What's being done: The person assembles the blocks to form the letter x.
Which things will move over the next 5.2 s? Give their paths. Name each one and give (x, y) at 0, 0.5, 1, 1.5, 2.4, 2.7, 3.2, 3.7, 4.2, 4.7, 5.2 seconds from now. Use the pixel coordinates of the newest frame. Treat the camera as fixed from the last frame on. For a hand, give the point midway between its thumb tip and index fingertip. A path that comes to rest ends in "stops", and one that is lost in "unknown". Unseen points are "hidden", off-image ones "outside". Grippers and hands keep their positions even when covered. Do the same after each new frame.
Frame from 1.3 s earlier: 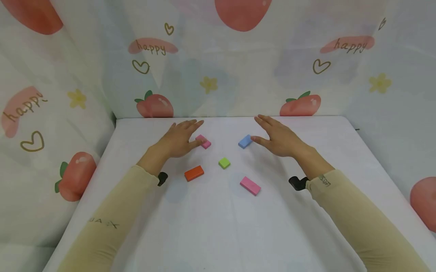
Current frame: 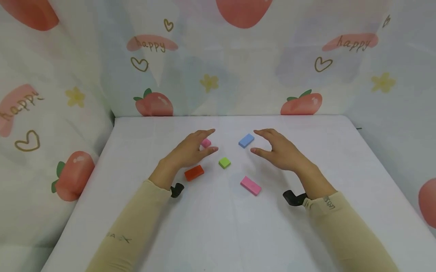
left hand: (223, 141) (226, 146) (228, 153) (231, 157) (232, 160) stops
right hand: (261, 142) (260, 148) (261, 156) (257, 169) (255, 184) (254, 185) (255, 185) (255, 184) stops

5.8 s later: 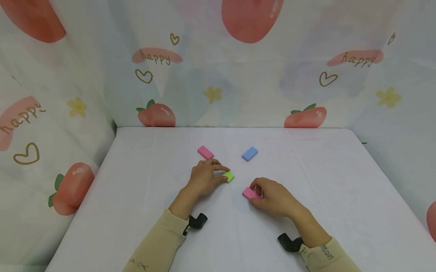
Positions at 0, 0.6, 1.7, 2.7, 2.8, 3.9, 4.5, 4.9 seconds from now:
pink rectangular block: (252, 196) (250, 195) (248, 192) (245, 189) (245, 189) (240, 186) stops
right hand: (257, 195) (256, 194) (253, 192) (251, 189) (250, 189) (246, 186) stops

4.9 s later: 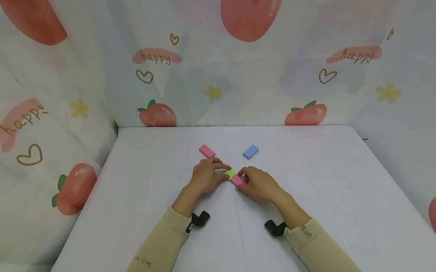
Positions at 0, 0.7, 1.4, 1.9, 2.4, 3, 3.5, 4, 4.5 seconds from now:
left hand: (237, 172) (237, 171) (237, 172) (237, 171) (237, 171) (237, 172) (237, 172) (235, 170) (224, 173)

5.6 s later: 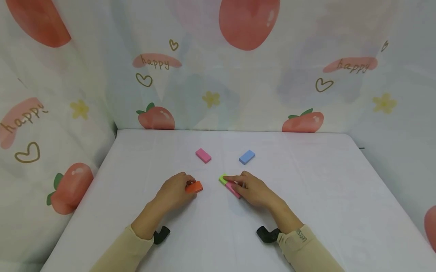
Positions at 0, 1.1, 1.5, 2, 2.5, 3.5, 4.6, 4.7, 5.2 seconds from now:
orange rectangular block: (193, 187) (199, 189) (203, 189) (206, 189) (208, 189) (214, 187) stops
left hand: (203, 189) (208, 190) (213, 190) (215, 189) (217, 190) (222, 189) stops

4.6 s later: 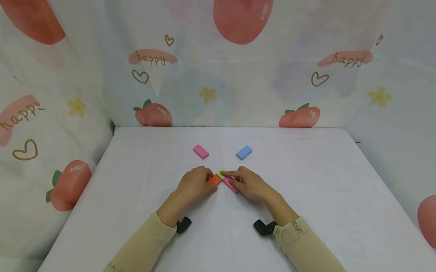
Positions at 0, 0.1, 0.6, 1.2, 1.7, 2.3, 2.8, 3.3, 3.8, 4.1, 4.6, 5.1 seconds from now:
left hand: (222, 183) (222, 182) (222, 183) (223, 181) (226, 175) stops
right hand: (234, 177) (234, 177) (234, 177) (234, 178) (233, 178) (233, 178) (234, 177) (237, 175) (239, 173) (241, 168) (244, 162) (249, 155)

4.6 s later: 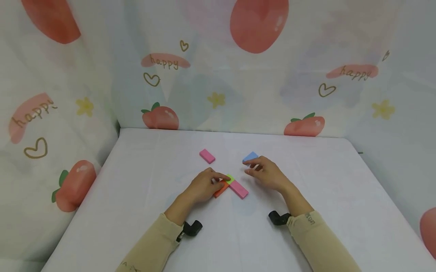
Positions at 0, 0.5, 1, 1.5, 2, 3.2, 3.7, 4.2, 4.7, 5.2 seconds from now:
blue rectangular block: (250, 158) (250, 158) (250, 159) (251, 159) (251, 159) (248, 162) (243, 168) (240, 170) stops
right hand: (252, 168) (257, 161) (257, 158) (254, 159) (254, 161) (250, 165) (246, 170) (243, 174) stops

